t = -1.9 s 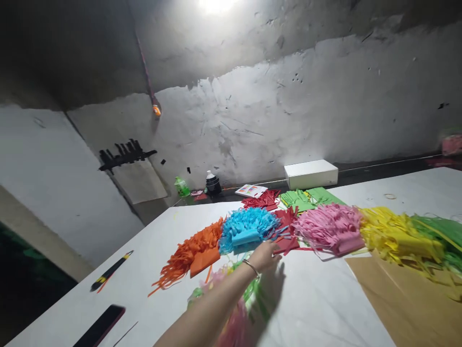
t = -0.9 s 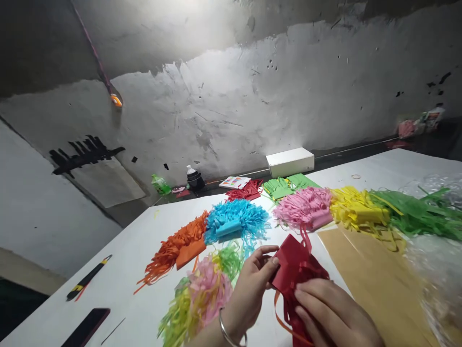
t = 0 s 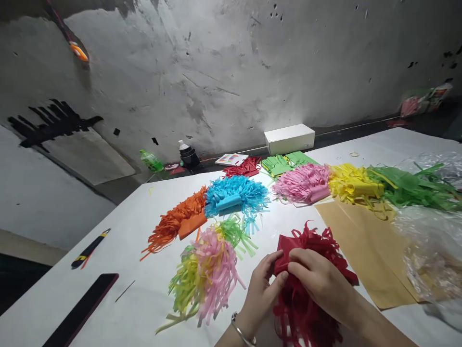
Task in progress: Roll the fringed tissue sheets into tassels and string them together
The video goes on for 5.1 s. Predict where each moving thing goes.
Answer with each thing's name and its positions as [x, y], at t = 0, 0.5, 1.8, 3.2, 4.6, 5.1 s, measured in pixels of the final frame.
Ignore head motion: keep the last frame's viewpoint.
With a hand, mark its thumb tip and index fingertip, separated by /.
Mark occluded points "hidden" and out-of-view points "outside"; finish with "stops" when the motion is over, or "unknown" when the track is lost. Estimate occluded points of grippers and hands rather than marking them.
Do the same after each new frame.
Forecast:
folded stack of red fringed tissue: [310, 280] [310, 277] [306, 289] [260, 283] [272, 187] [272, 187]
red fringed tissue sheet: hidden hidden hidden [318, 271] [343, 280] [346, 325]
thin orange paper strip: [272, 267] [258, 246] stops
left hand: [286, 273]/[284, 253] [285, 271]/[280, 250] [277, 271]/[279, 244] [235, 270]/[240, 270] [326, 270]/[323, 224] outside
right hand: [295, 269]/[288, 277] [295, 271]/[286, 278] [291, 257]/[280, 255] [334, 256]/[327, 260] [374, 282]/[356, 275] [372, 315]/[347, 294]

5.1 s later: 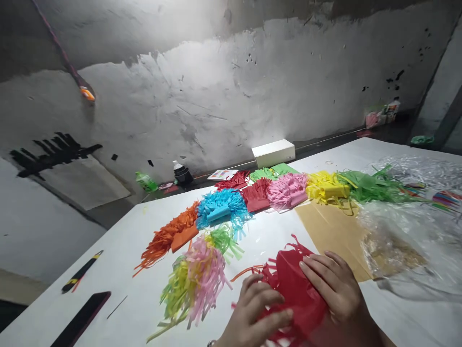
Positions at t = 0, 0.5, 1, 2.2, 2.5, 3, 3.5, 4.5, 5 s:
red fringed tissue sheet: [296, 289] [298, 302] [290, 305] [283, 314] [281, 315] [280, 310] [277, 313] [271, 317] [277, 319]
left hand: [285, 338]/[296, 311] [295, 282]/[322, 297] [255, 326]/[257, 303] outside/[275, 335] [263, 333]/[272, 331] [260, 304]/[263, 312] [266, 315]/[275, 312] [255, 313]/[257, 315] [269, 322]/[273, 327]
right hand: [317, 281]/[299, 267] [329, 270]/[312, 259] [330, 312]/[304, 299] [304, 333]/[298, 336] [300, 321]/[292, 328] [296, 287]/[290, 284] [288, 313]/[279, 313] [287, 310]/[280, 318] [294, 321]/[285, 323]

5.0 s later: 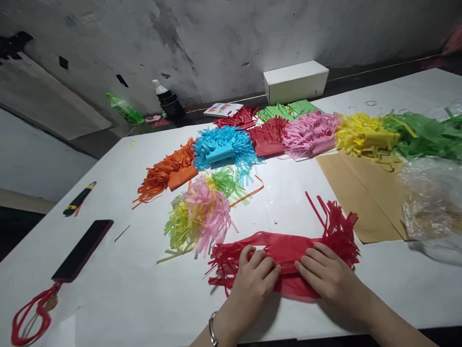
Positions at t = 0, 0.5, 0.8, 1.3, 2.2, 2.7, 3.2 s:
red fringed tissue sheet: [287, 265] [290, 263] [288, 264] [286, 266] [289, 265] [299, 254] [299, 234]
left hand: [279, 267]/[281, 270] [265, 264]/[274, 265] [276, 266]/[282, 269] [276, 263]/[277, 268] [286, 261]/[288, 267] [289, 266]/[296, 242] [355, 281]/[363, 278]
right hand: [309, 271]/[295, 269] [315, 256]/[309, 258] [304, 267]/[297, 275] [307, 268]/[299, 276] [303, 259]/[297, 270] [410, 220]/[401, 214] unknown

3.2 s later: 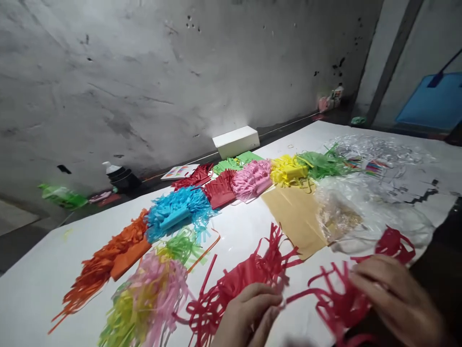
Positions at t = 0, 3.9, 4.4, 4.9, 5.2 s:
red fringed tissue sheet: [242, 280] [178, 259] [178, 259] [178, 259] [175, 265]
red fringed tissue sheet: hidden [272, 343] [268, 338] outside outside
left hand: [276, 306]/[287, 301] outside outside unknown

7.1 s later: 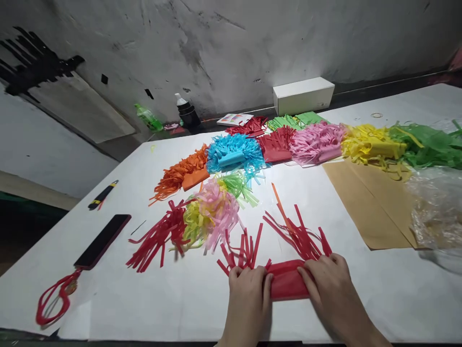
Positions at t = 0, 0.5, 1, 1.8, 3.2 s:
red fringed tissue sheet: [287, 280] [284, 279] [284, 283] [287, 279] [284, 289]
left hand: [264, 274]/[269, 284] [263, 271]/[267, 280] [275, 298]/[282, 291] [263, 274]/[263, 286] [274, 289]/[278, 293]
right hand: [305, 267]/[306, 282] [303, 285]/[292, 280] [300, 298]/[289, 294] [307, 267]/[300, 269] [295, 289]/[287, 298]

